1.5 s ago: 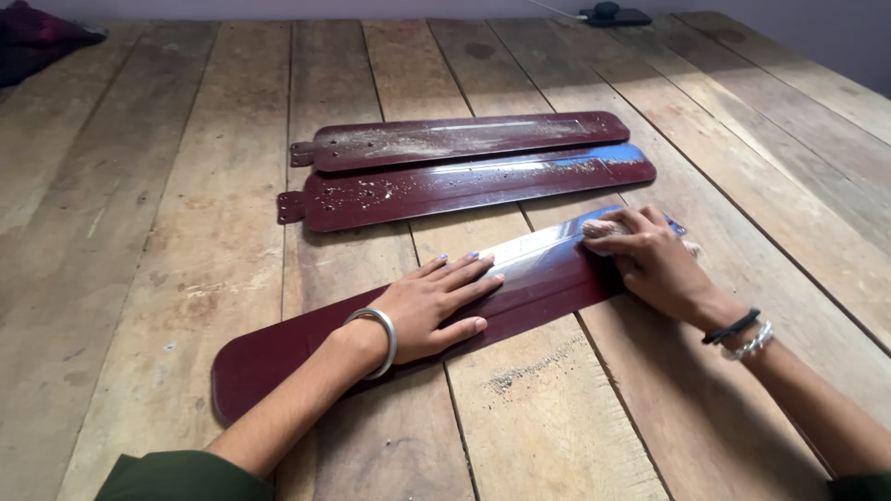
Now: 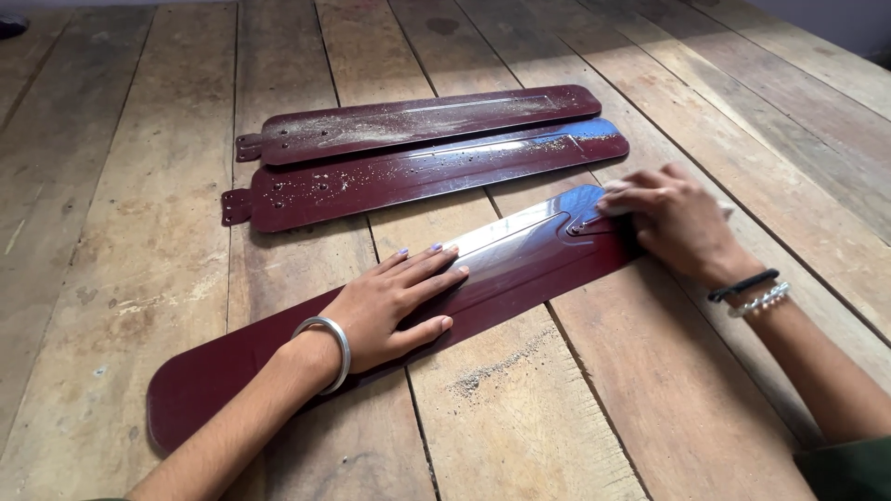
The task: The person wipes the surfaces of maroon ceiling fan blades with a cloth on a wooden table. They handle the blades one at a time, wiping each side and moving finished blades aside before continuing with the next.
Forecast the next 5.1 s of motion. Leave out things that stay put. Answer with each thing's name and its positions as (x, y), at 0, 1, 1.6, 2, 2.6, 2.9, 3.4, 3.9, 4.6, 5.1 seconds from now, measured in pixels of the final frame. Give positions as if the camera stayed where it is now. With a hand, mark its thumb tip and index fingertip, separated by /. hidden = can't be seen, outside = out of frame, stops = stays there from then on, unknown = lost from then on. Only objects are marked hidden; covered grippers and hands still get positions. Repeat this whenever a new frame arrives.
maroon ceiling fan blade: (425, 309) (430, 306) (418, 302) (423, 303) (429, 307) (427, 300) (422, 307) (413, 313) (410, 335) (415, 333)
pink and white cloth: (654, 202) (683, 208) (637, 211) (552, 238) (464, 272) (572, 208) (496, 270) (468, 278) (400, 307) (262, 350)
left hand: (451, 324)/(464, 270) (451, 325)/(464, 270) (444, 315)/(464, 275) (439, 309)/(447, 283) (417, 300)/(415, 290) (423, 308)/(427, 282) (418, 300)/(422, 285) (395, 329)/(418, 292) (139, 486)/(164, 435) outside/(166, 440)
right hand: (639, 221)/(602, 203) (644, 219)/(618, 196) (616, 233)/(580, 203) (574, 252)/(550, 215) (499, 278)/(452, 266) (602, 221)/(560, 187) (529, 278)/(494, 257) (475, 314)/(463, 263) (424, 333)/(389, 285) (289, 377)/(254, 333)

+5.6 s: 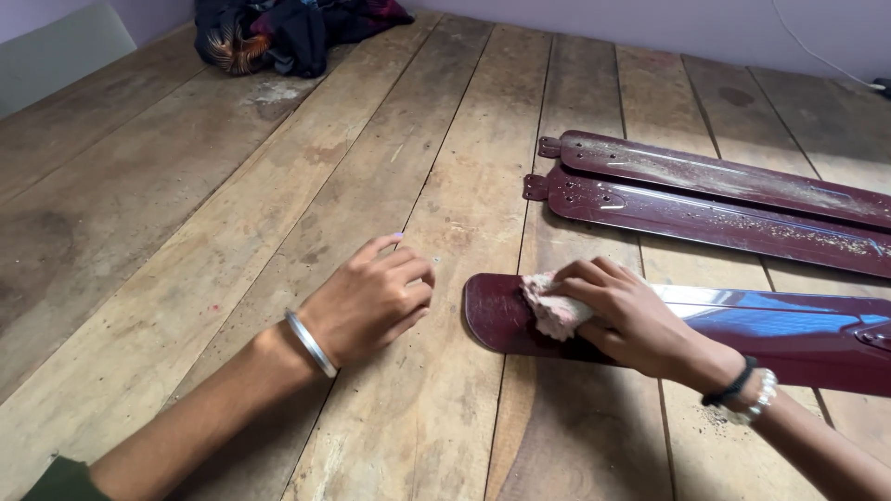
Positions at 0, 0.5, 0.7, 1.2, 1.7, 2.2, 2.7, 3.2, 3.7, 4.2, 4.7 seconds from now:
maroon ceiling fan blade: (703, 331) (703, 331) (709, 335) (710, 332) (723, 334) (722, 334) (718, 330) (716, 328) (709, 329) (698, 333) (697, 338)
pink and white cloth: (560, 306) (539, 330) (524, 305) (605, 320) (636, 326) (607, 324) (667, 322) (675, 318) (699, 318) (724, 339) (787, 321)
left hand: (422, 318)/(418, 304) (434, 304)/(447, 295) (454, 321)/(454, 305) (481, 339)/(505, 310) (552, 329)/(537, 305) (539, 350)/(534, 306) (536, 359)/(547, 294) (535, 357)/(548, 293) (536, 357)/(550, 293) (645, 375)/(655, 289) (734, 314)/(751, 290)
right hand: (582, 328)/(540, 288) (571, 350)/(517, 323) (539, 330)/(501, 284) (610, 347)/(581, 305) (636, 343)/(633, 304) (555, 349)/(564, 279) (620, 345)/(618, 275) (639, 342)/(635, 276) (717, 303)/(697, 260) (751, 371)/(738, 298) (782, 349)/(817, 281)

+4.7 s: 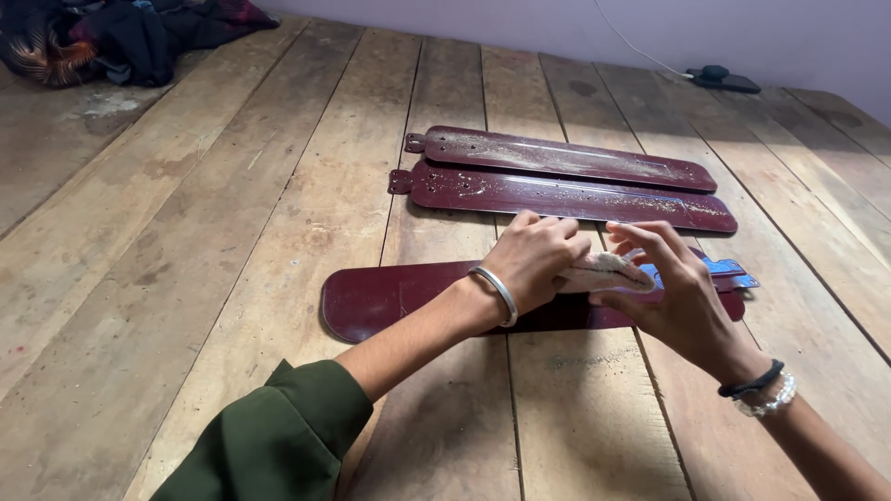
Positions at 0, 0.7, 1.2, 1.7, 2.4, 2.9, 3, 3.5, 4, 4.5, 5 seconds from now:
pink and white cloth: (601, 273) (571, 241) (572, 268) (557, 268) (557, 285) (567, 295) (610, 285) (653, 290) (653, 297) stops
left hand: (567, 275)/(575, 251) (523, 219)/(520, 204) (531, 274)/(507, 249) (520, 246)/(519, 249) (518, 289)/(500, 225) (515, 314)/(503, 275) (510, 316)/(496, 288) (504, 329)/(488, 293) (502, 341)/(513, 276) (459, 333)/(465, 278) (448, 334)/(451, 285)
right hand: (599, 298)/(612, 235) (615, 241)/(600, 229) (608, 242)/(598, 232) (592, 260)/(583, 236) (597, 273)/(616, 222) (543, 295)/(543, 249) (586, 286)/(585, 245) (638, 294)/(637, 256) (628, 318)/(632, 259) (620, 321)/(636, 256) (617, 324)/(633, 255)

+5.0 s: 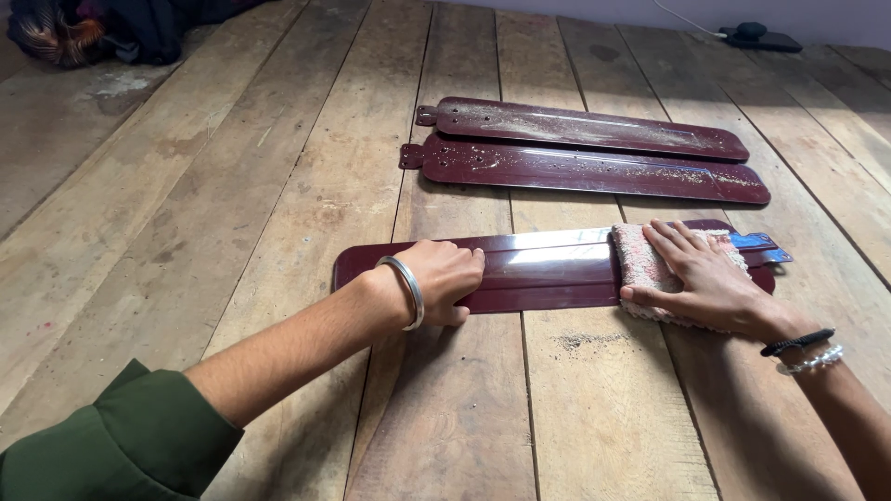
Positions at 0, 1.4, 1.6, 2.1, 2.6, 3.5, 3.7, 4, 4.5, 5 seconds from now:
maroon ceiling fan blade: (557, 270) (556, 236) (558, 207) (556, 191) (545, 192) (551, 187) (551, 195) (553, 201) (521, 247) (514, 252)
pink and white cloth: (671, 273) (605, 252) (556, 217) (578, 178) (676, 169) (559, 176) (545, 181) (558, 182) (531, 189) (455, 251)
left hand: (457, 308)/(459, 258) (460, 260)/(457, 254) (462, 212)/(465, 203) (472, 185)/(450, 183) (471, 183)/(447, 185) (476, 190)/(457, 181) (477, 192)/(457, 175) (407, 189)/(392, 152) (345, 224)/(379, 238) (336, 236)/(370, 253)
right hand: (632, 298)/(652, 226) (557, 280)/(564, 213) (508, 219)/(527, 191) (545, 149)/(557, 162) (665, 133)/(667, 151) (524, 151)/(534, 162) (504, 152)/(519, 167) (517, 146)/(537, 178) (520, 130)/(530, 189) (411, 204)/(436, 209)

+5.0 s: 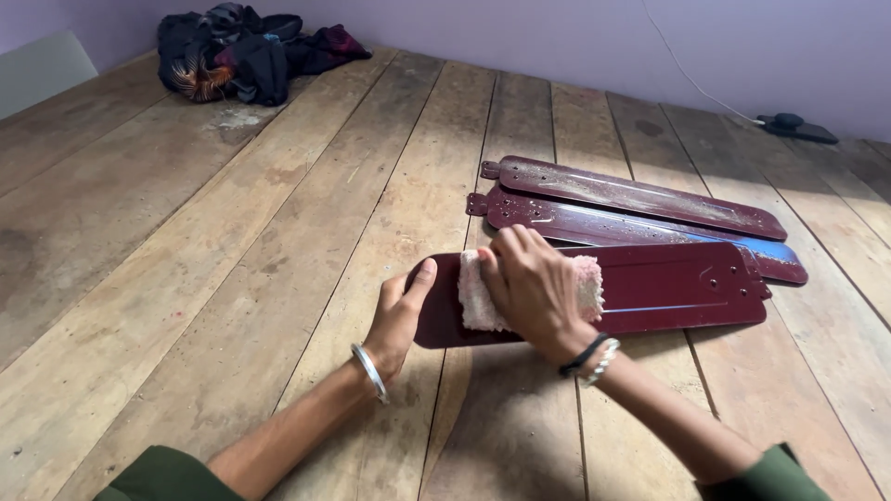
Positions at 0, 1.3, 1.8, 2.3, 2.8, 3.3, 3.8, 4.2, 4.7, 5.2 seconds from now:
maroon ceiling fan blade: (592, 294) (580, 298) (579, 302) (576, 296) (575, 296) (579, 299) (582, 300) (576, 300) stops
pink and white cloth: (526, 289) (665, 282) (679, 276) (640, 285) (645, 286) (707, 286) (760, 258) (773, 273) (708, 261) (574, 286)
left hand: (427, 265)/(451, 282) (446, 296)/(446, 287) (454, 302)/(448, 292) stops
right hand: (493, 244)/(511, 251) (625, 270)/(641, 229) (646, 254)/(663, 226) (616, 243)/(636, 224) (635, 312)/(631, 270) (681, 282)/(701, 245) (753, 271)/(769, 272) (770, 283)/(774, 280) (707, 279)/(706, 255) (583, 312)/(556, 288)

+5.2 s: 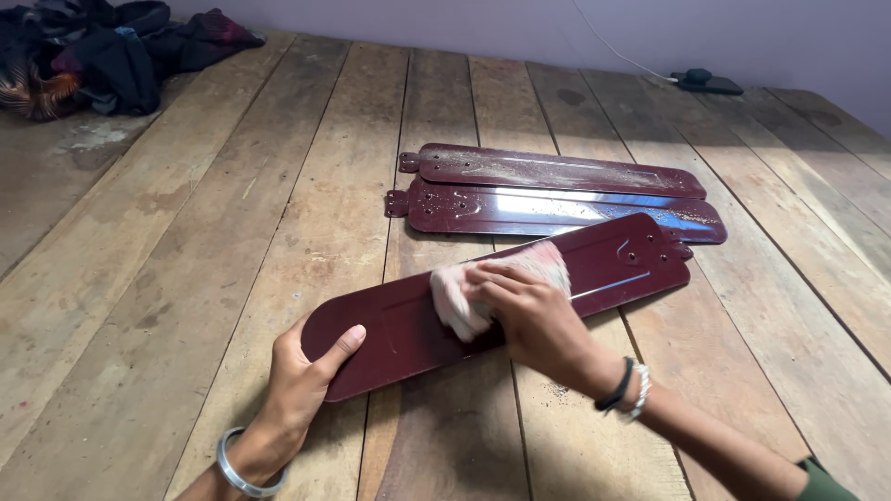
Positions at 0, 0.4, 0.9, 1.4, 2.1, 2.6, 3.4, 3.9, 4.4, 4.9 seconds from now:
maroon ceiling fan blade: (494, 303) (497, 303) (492, 306) (501, 312) (511, 318) (520, 315) (512, 316) (526, 318) (526, 328) (540, 314)
pink and white cloth: (494, 288) (622, 246) (564, 277) (613, 256) (457, 293) (435, 294) (352, 357) (531, 285) (530, 290) (675, 241)
left hand: (363, 331)/(361, 319) (362, 332)/(362, 318) (355, 328)/(359, 319) (342, 323)/(360, 325) (336, 333)/(344, 349) (306, 301)/(346, 369) (272, 295)/(361, 349) (366, 356)/(366, 338) (413, 311)/(370, 330) (590, 335)/(571, 255)
right hand: (508, 314)/(475, 293) (638, 255)/(619, 240) (573, 293)/(549, 272) (623, 275)/(616, 246) (475, 320)/(464, 283) (441, 312)/(452, 290) (375, 370)/(337, 349) (542, 305)/(531, 271) (545, 312)/(538, 278) (681, 260)/(688, 240)

